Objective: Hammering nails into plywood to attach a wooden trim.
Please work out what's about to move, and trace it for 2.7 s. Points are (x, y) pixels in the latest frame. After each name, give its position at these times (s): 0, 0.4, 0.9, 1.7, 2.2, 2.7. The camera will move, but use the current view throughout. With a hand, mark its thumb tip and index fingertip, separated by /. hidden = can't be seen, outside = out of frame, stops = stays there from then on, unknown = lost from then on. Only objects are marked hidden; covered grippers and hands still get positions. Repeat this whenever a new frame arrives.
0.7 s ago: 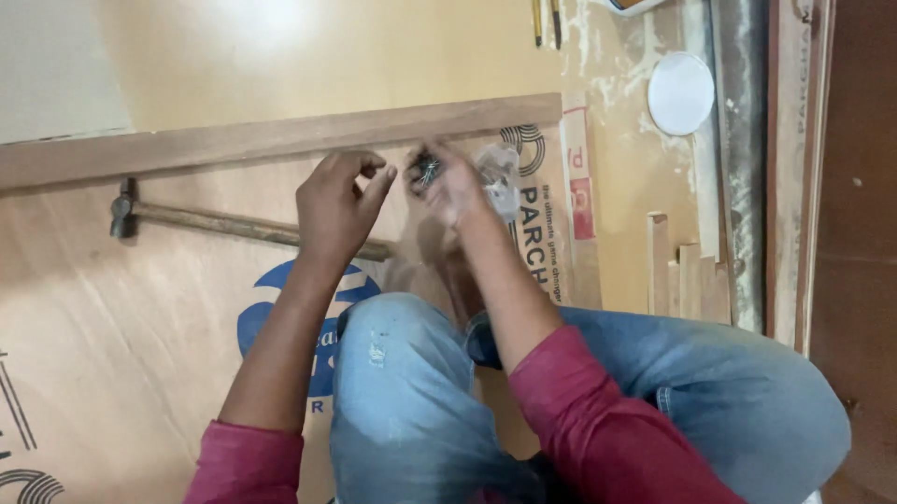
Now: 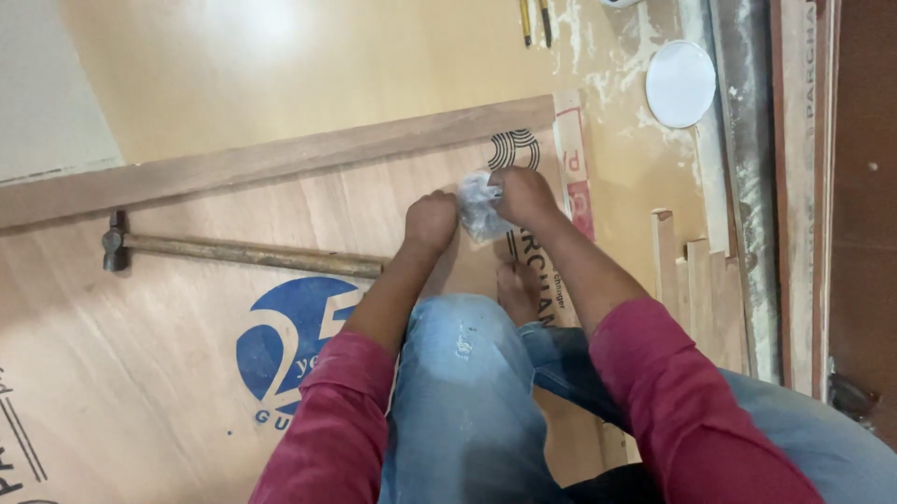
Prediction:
small clear plastic bag: (481, 206) (551, 200) (642, 213) (582, 199) (554, 219) (560, 225)
left hand: (450, 210)/(449, 211) (460, 207)/(458, 197) (444, 206)/(441, 206) (568, 231)/(560, 214) (438, 186)/(429, 186) (422, 190)/(413, 192)
right hand: (488, 215)/(490, 189) (571, 213)/(570, 183) (665, 217)/(664, 192) (565, 206)/(540, 211) (592, 224)/(586, 220) (560, 237)/(556, 227)

